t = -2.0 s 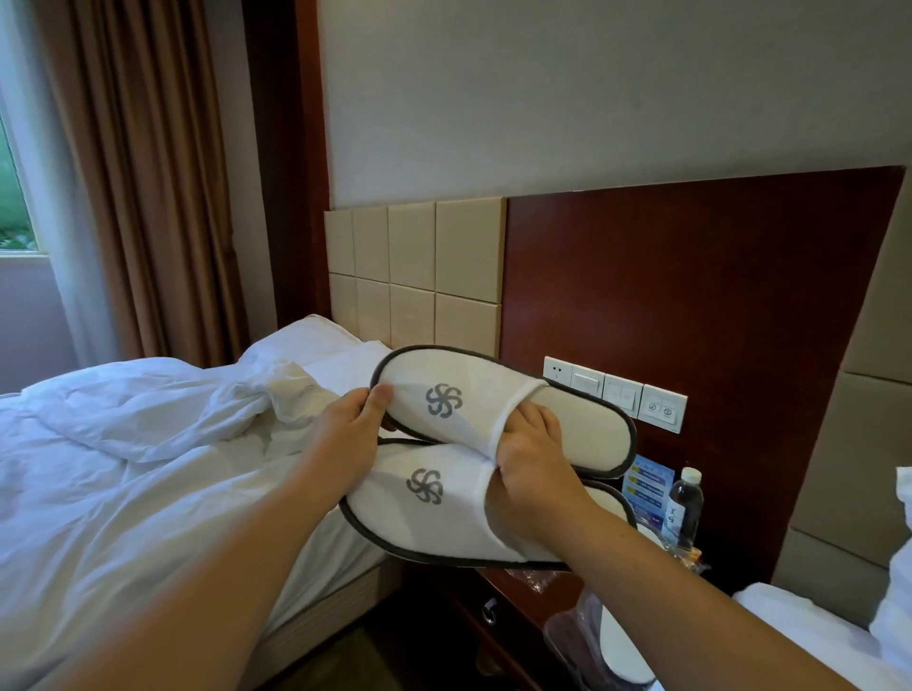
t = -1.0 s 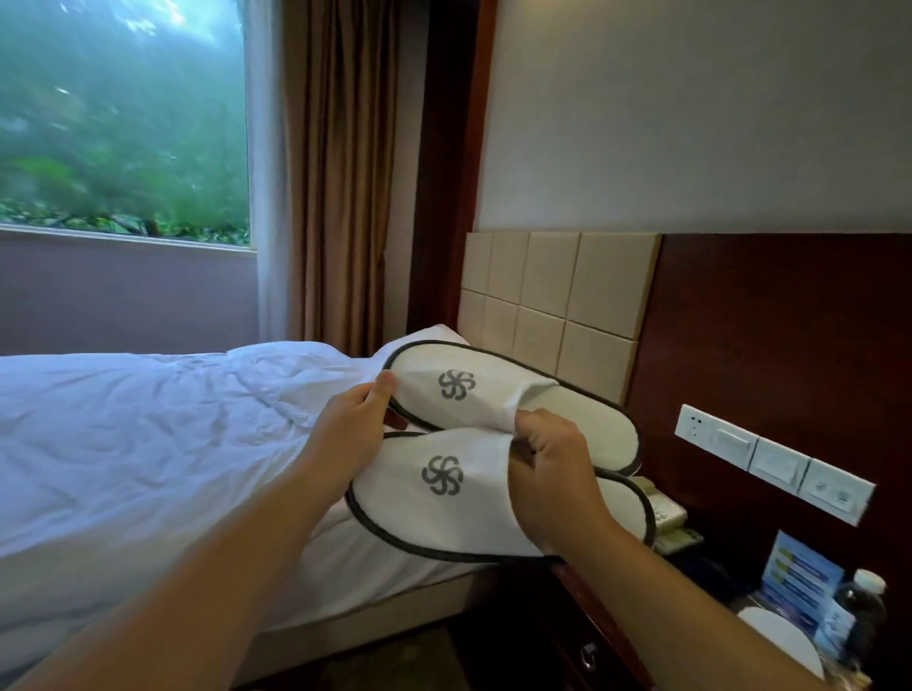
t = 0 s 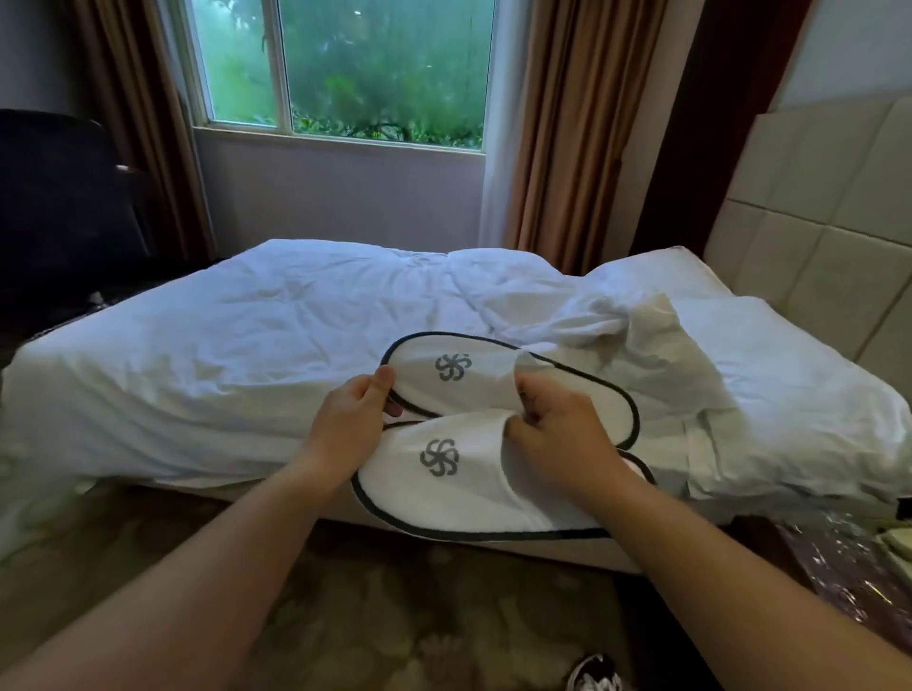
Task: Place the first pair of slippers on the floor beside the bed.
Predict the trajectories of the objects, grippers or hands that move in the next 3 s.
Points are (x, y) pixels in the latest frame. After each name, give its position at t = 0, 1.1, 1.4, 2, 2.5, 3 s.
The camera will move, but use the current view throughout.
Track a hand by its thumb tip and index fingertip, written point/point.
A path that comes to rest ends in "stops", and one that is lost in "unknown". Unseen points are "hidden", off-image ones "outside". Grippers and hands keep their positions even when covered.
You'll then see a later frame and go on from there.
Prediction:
pair of white slippers with black trim: (499, 435) (382, 581) (379, 601) (366, 607) (369, 615) (369, 614)
left hand: (381, 361)/(396, 408) (307, 615)/(355, 648) (316, 637)/(359, 654) (324, 644)/(346, 664) (311, 643)/(325, 670) (306, 640)/(337, 651)
right hand: (515, 418)/(515, 424) (375, 572)/(390, 577) (383, 608)/(386, 597) (373, 615)/(371, 601) (390, 604)/(400, 601) (346, 536)/(370, 543)

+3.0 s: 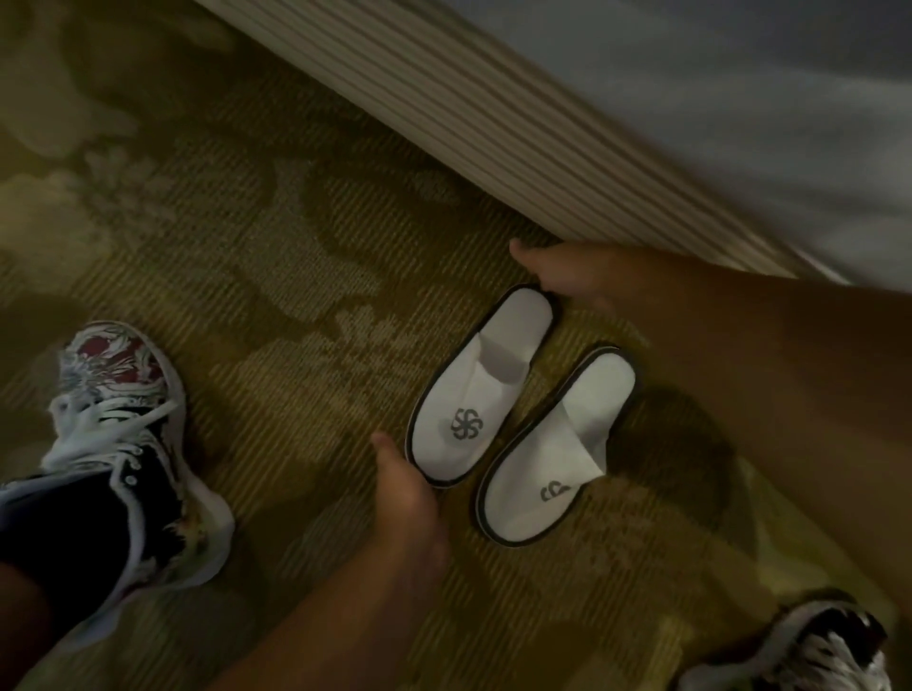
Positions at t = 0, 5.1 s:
left hand: (389, 424)/(440, 436) (396, 457)/(447, 477)

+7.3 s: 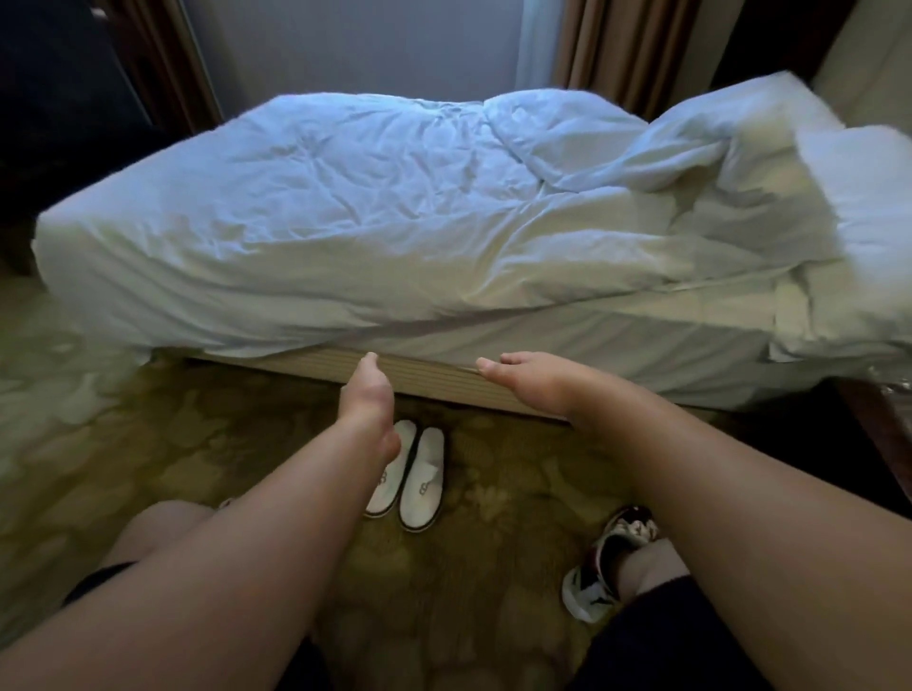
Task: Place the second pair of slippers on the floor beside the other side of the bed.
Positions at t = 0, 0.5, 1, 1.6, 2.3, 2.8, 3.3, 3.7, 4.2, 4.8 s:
left hand: (371, 357)/(366, 376) (436, 315)/(407, 333) (661, 232)/(570, 214) outside outside outside outside outside (844, 185)/(827, 127) (813, 87)/(813, 106)
right hand: (474, 357)/(498, 354) (559, 363)/(577, 334) (905, 327)/(904, 258) outside outside outside outside outside outside outside

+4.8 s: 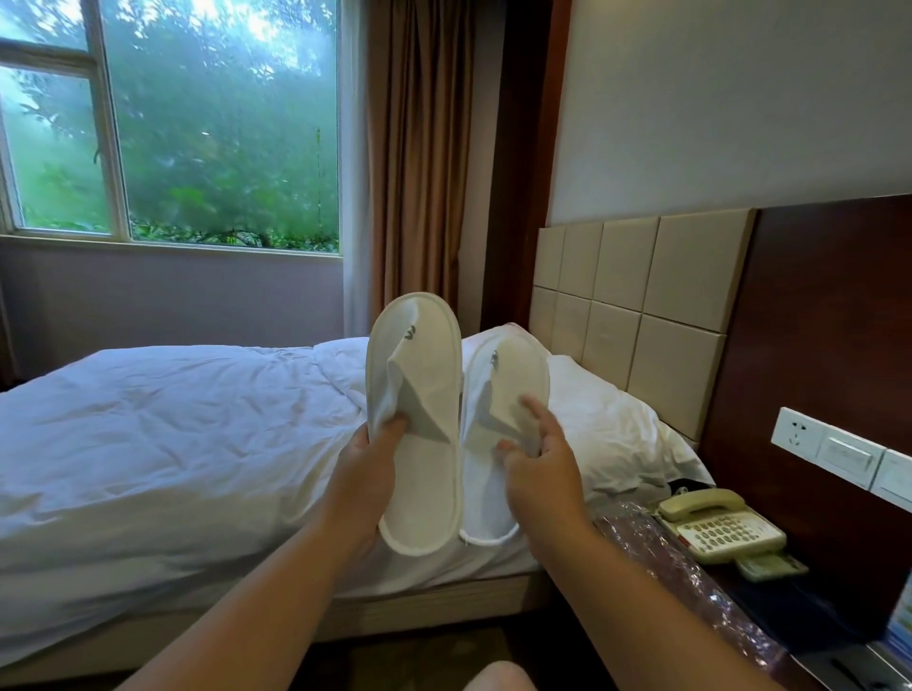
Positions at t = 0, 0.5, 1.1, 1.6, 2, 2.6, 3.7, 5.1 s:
pair of all-white slippers: (460, 425) (456, 430) (468, 439) (450, 436) (442, 443) (441, 449) (420, 444) (445, 449)
left hand: (399, 413)/(411, 413) (409, 417)/(427, 437) (455, 438)/(442, 381) (439, 426)/(455, 432) (388, 448)/(413, 486) (448, 433)/(438, 470) (425, 407)/(387, 365) (451, 437)/(442, 457)
right hand: (501, 443)/(513, 394) (453, 439)/(456, 452) (471, 443)/(468, 461) (456, 450)/(460, 469) (449, 454)/(451, 470) (465, 454)/(455, 472) (476, 425)/(500, 399) (456, 430)/(445, 433)

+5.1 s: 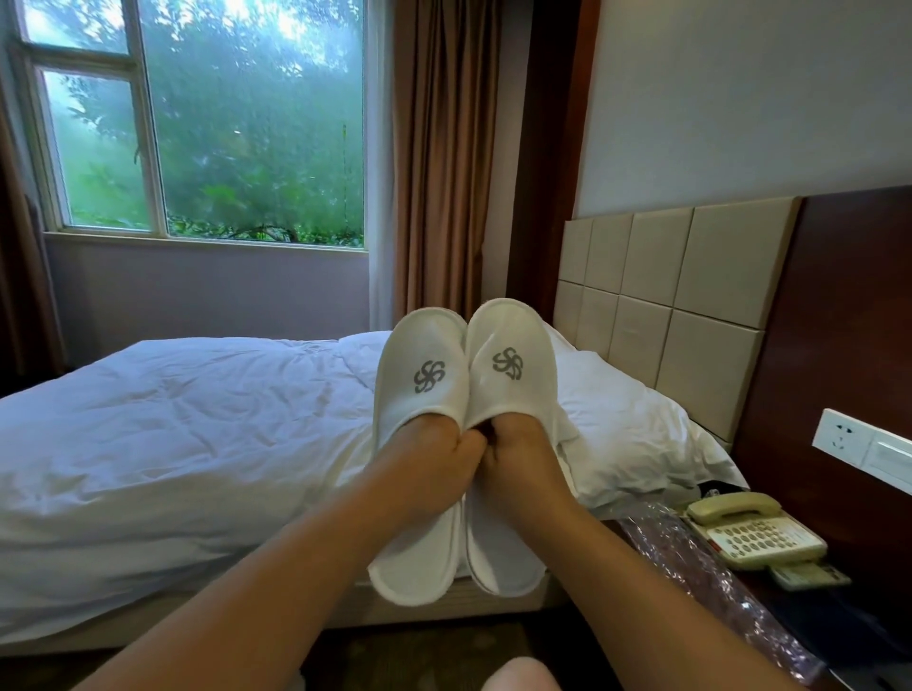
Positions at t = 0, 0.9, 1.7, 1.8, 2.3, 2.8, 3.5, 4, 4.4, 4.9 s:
pair of all-white slippers: (467, 442) (464, 447) (468, 439) (469, 439) (477, 448) (469, 470) (420, 482) (405, 484) (395, 502) (388, 496)
left hand: (473, 431)/(464, 450) (430, 484)/(426, 453) (449, 470)/(438, 433) (448, 469)/(438, 433) (441, 473)/(434, 480) (449, 515)/(483, 492) (325, 364)/(330, 423) (307, 377)/(308, 438) (299, 397)/(299, 454) (270, 399)/(279, 419)
right hand: (479, 424)/(467, 426) (501, 472)/(502, 448) (471, 454)/(495, 431) (469, 455)/(487, 431) (449, 461)/(479, 420) (465, 452)/(467, 441) (428, 484)/(410, 451) (409, 485)/(408, 488) (389, 488)/(402, 503) (368, 479)/(403, 494)

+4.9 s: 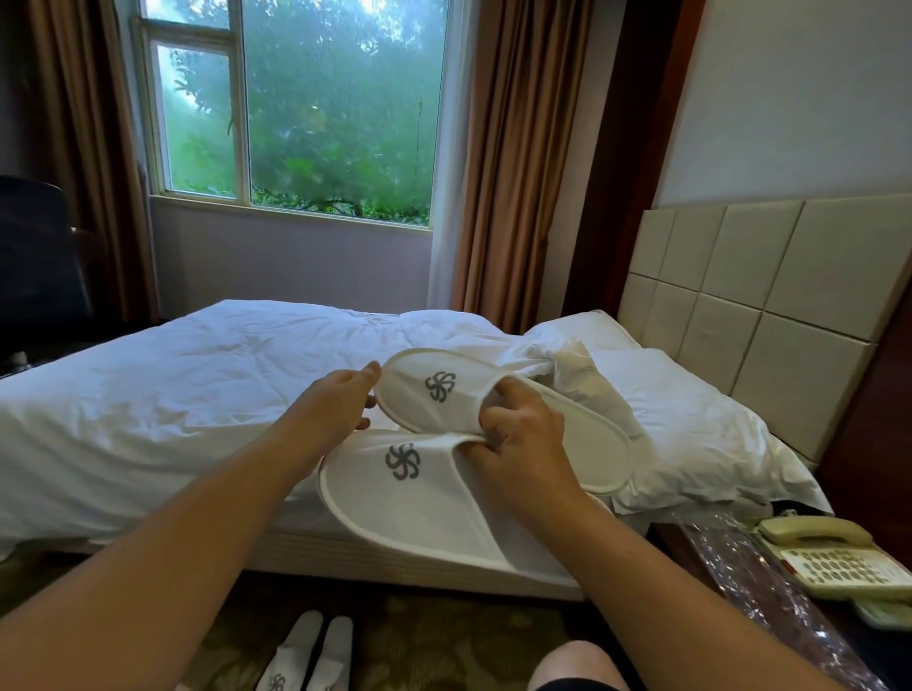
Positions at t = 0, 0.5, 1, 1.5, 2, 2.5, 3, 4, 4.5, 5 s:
pair of all-white slippers: (476, 462) (447, 471) (428, 457) (413, 458) (405, 450) (393, 456) (372, 356) (288, 134) outside outside
left hand: (371, 358)/(372, 378) (344, 370)/(356, 395) (313, 388)/(336, 406) (304, 395)/(323, 398) (294, 378)/(327, 429) (279, 397)/(298, 444) (237, 302)/(282, 351) (189, 94)/(205, 117) outside outside
right hand: (460, 443)/(501, 459) (434, 453)/(470, 468) (414, 435)/(401, 434) (399, 435)/(386, 448) (379, 430)/(400, 442) (386, 451)/(386, 468) (358, 339)/(361, 353) (301, 132)/(292, 125) outside outside

